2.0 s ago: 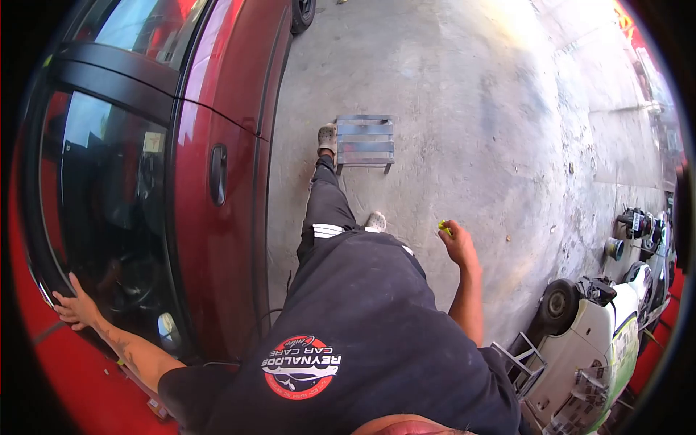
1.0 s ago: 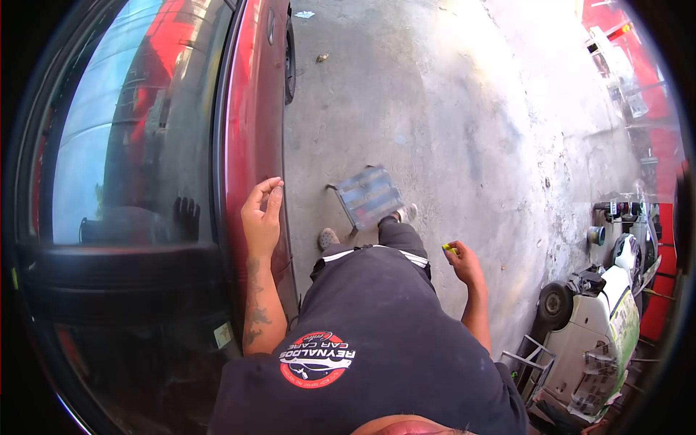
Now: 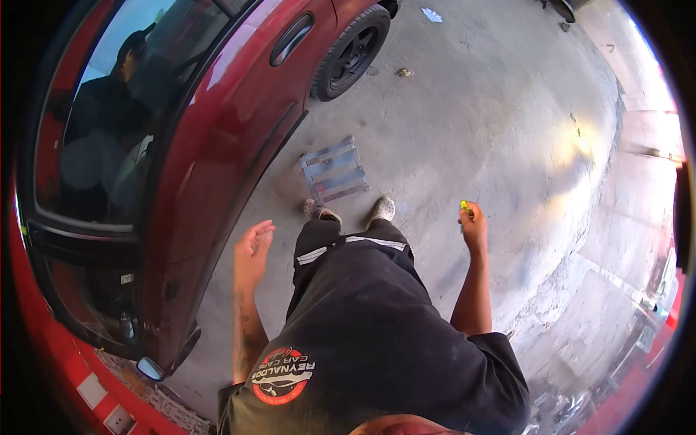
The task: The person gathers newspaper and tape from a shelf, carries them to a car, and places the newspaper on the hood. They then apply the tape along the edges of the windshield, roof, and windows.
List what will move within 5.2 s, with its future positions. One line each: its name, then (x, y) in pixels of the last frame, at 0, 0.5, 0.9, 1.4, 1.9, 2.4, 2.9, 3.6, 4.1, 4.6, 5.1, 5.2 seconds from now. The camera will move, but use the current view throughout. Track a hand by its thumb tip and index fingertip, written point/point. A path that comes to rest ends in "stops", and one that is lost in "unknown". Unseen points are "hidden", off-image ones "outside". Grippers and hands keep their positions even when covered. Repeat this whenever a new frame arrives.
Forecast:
yellow-green masking tape roll: (465, 209) (454, 205) (425, 195) (376, 78) outside hidden hidden hidden hidden hidden hidden hidden
left hand: (269, 232)/(270, 223) (264, 184)/(266, 177) (230, 168)/(234, 162) (228, 154)/(228, 144) unknown
right hand: (462, 210)/(462, 205) (448, 207)/(450, 202) (421, 187)/(425, 184) (377, 74)/(375, 70) outside unknown

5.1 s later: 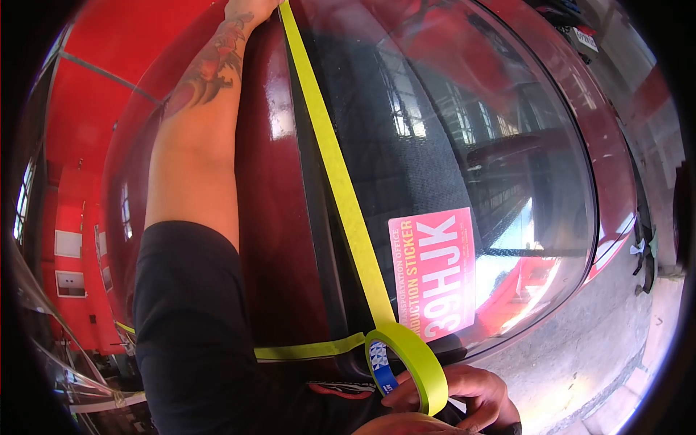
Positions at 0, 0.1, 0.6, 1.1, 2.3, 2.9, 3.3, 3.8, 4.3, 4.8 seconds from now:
yellow-green masking tape roll: (405, 369) (406, 368) (405, 364) (404, 364) (403, 375) (392, 423) (383, 422) (391, 411) (388, 419) (382, 408)
left hand: outside outside outside outside (264, 11)/(284, 4) (261, 10)/(285, 4) (257, 14)/(289, 7) (256, 22)/(287, 16) (257, 24)/(289, 17) (253, 30)/(286, 23)
right hand: outside/(402, 398) outside/(401, 399) outside/(404, 395) outside/(404, 393) outside/(445, 337) (410, 416)/(399, 360) (396, 424)/(375, 360) (396, 412)/(385, 351) (401, 423)/(385, 364) (387, 412)/(371, 356)

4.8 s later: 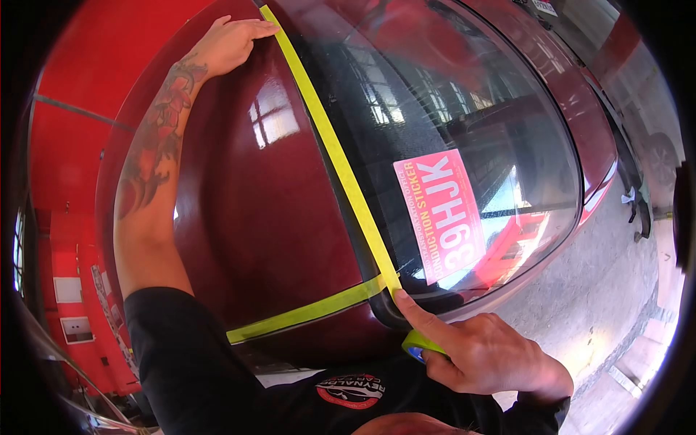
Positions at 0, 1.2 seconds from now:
left hand: (244, 36)/(272, 27) (247, 53)/(282, 44)

